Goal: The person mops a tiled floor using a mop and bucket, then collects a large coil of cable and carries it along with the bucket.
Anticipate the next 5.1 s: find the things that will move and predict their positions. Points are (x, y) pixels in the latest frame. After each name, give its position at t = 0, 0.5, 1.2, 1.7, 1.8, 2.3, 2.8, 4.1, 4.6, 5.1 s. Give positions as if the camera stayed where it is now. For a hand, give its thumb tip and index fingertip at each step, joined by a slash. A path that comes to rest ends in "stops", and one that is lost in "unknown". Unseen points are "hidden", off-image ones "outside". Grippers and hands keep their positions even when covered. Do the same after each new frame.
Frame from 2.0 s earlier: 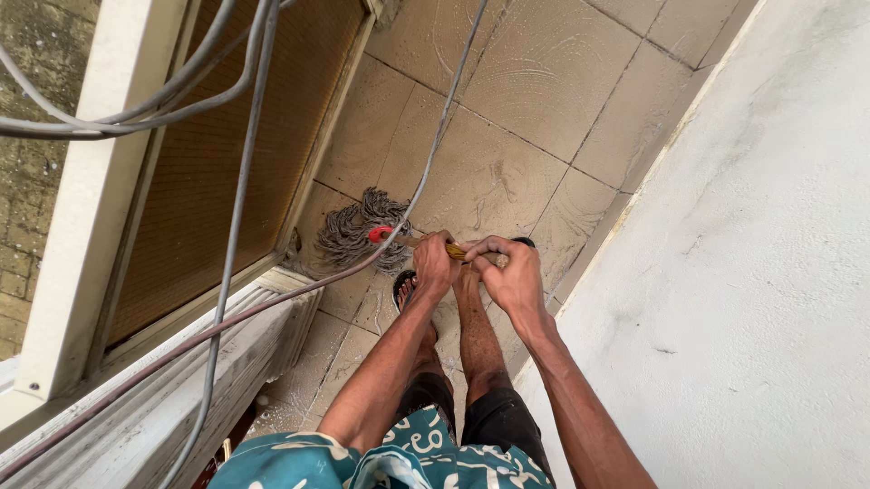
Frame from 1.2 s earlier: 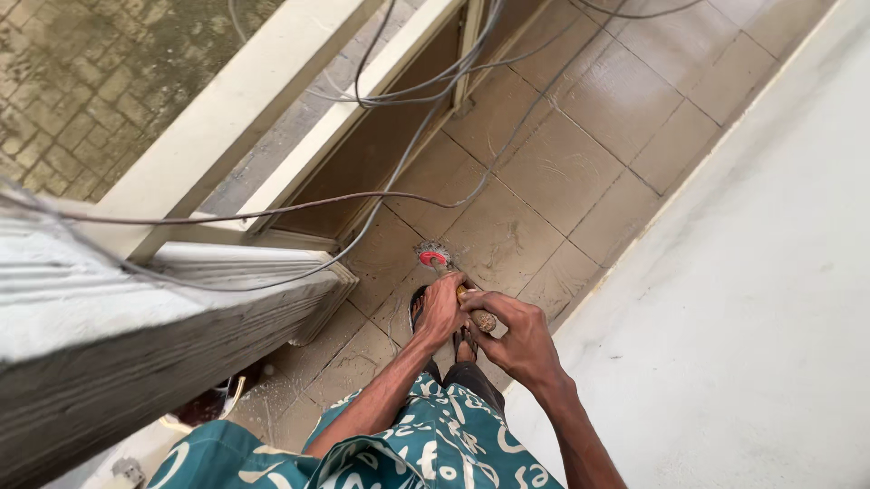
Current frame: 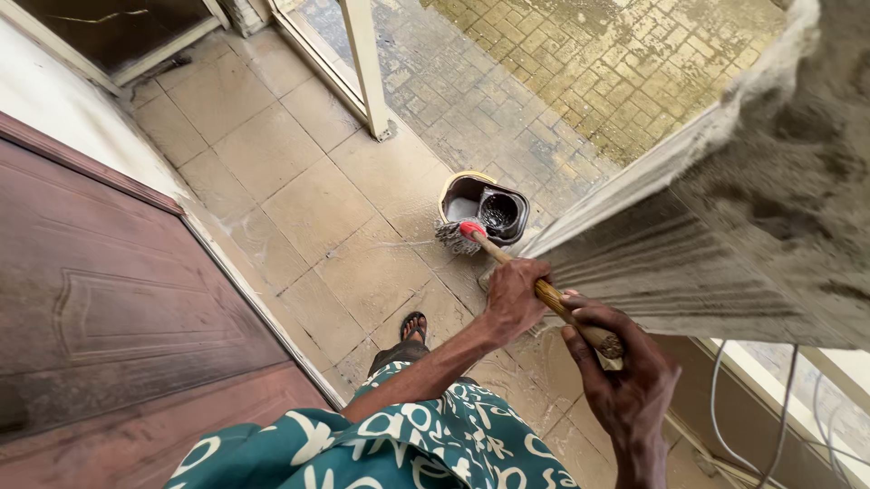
string mop with wooden handle: (498, 253) (463, 163) (428, 95) (491, 94) (499, 98) (519, 112) (516, 99) (487, 138) (446, 148) (455, 157)
left hand: (550, 282)/(542, 285) (534, 196)/(529, 200) (503, 113)/(500, 117) (544, 129)/(546, 128) (549, 136)/(552, 136) (560, 156)/(563, 157) (554, 145)/(560, 146) (471, 150)/(478, 144) (447, 194)/(445, 192) (453, 197)/(448, 194)
right hand: (566, 328)/(575, 311) (521, 185)/(529, 169) (519, 43)/(527, 33) (564, 58)/(571, 47) (566, 68)/(574, 57) (587, 93)/(596, 87) (585, 78)/(595, 74) (492, 133)/(496, 124) (450, 154)/(454, 147) (458, 161)/(466, 157)

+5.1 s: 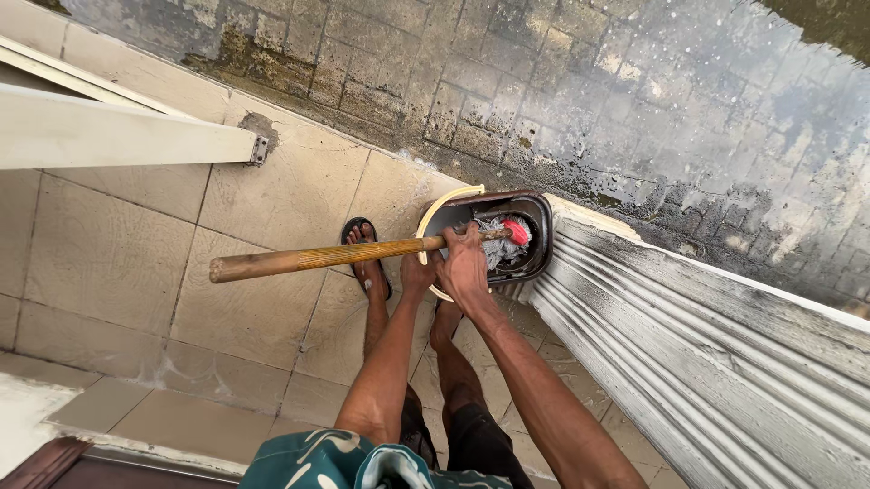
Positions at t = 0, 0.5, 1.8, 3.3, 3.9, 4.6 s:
string mop with wooden handle: (424, 244) (464, 236) hidden outside outside outside
dark brown mop bucket with cream handle: (489, 239) (485, 240) outside outside outside outside
left hand: (436, 248)/(424, 239) (486, 271)/(478, 243) outside outside outside outside
right hand: (435, 253)/(444, 235) (475, 238)/(485, 223) outside outside outside outside

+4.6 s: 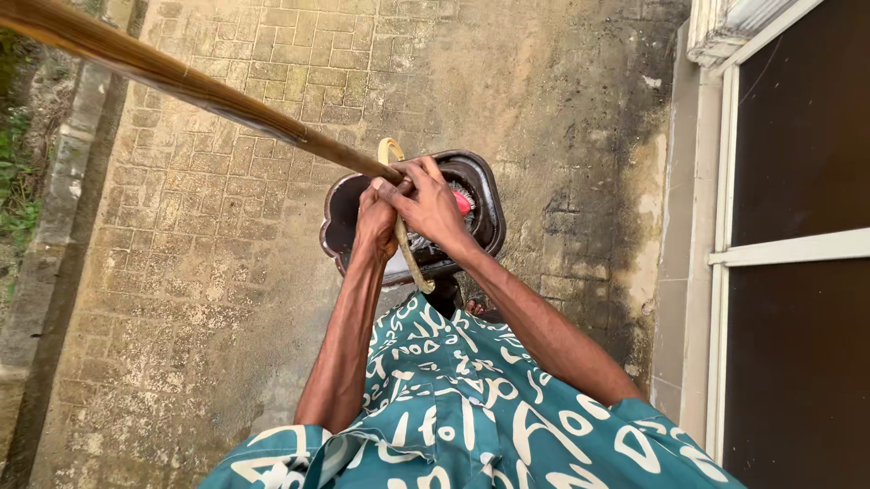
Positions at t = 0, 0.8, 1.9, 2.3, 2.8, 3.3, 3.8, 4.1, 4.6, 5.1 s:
string mop with wooden handle: (353, 160) outside outside outside outside outside outside outside outside outside
dark brown mop bucket with cream handle: (412, 217) outside outside outside outside outside outside outside outside outside
left hand: (405, 177)/(407, 171) outside outside outside outside outside outside outside outside outside
right hand: (376, 185)/(391, 166) outside outside outside outside outside outside outside outside outside

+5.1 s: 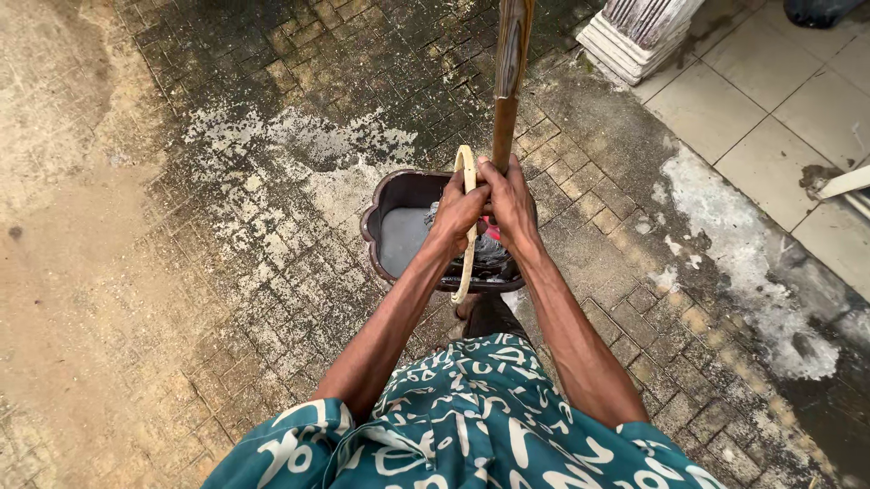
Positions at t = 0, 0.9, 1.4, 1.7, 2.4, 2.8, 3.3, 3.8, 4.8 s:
string mop with wooden handle: (503, 136) outside outside outside outside outside outside outside outside
dark brown mop bucket with cream handle: (444, 232) outside outside outside outside outside outside outside outside
left hand: (491, 186)/(482, 175) outside outside outside outside outside outside outside outside
right hand: (484, 162)/(488, 164) outside outside outside outside outside outside outside outside

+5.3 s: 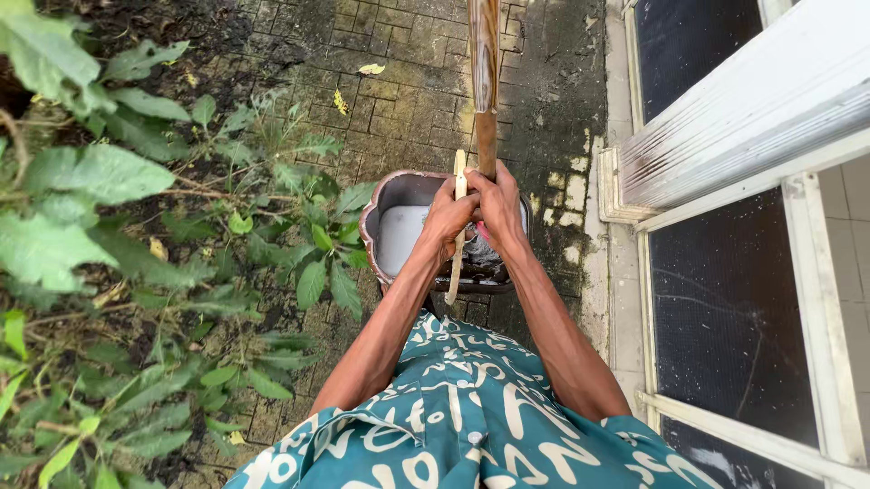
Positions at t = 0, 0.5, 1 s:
string mop with wooden handle: (485, 141) outside outside
dark brown mop bucket with cream handle: (442, 232) (422, 44) outside
left hand: (481, 193)/(476, 184) (475, 0)/(475, 4) outside
right hand: (470, 171)/(470, 170) outside outside

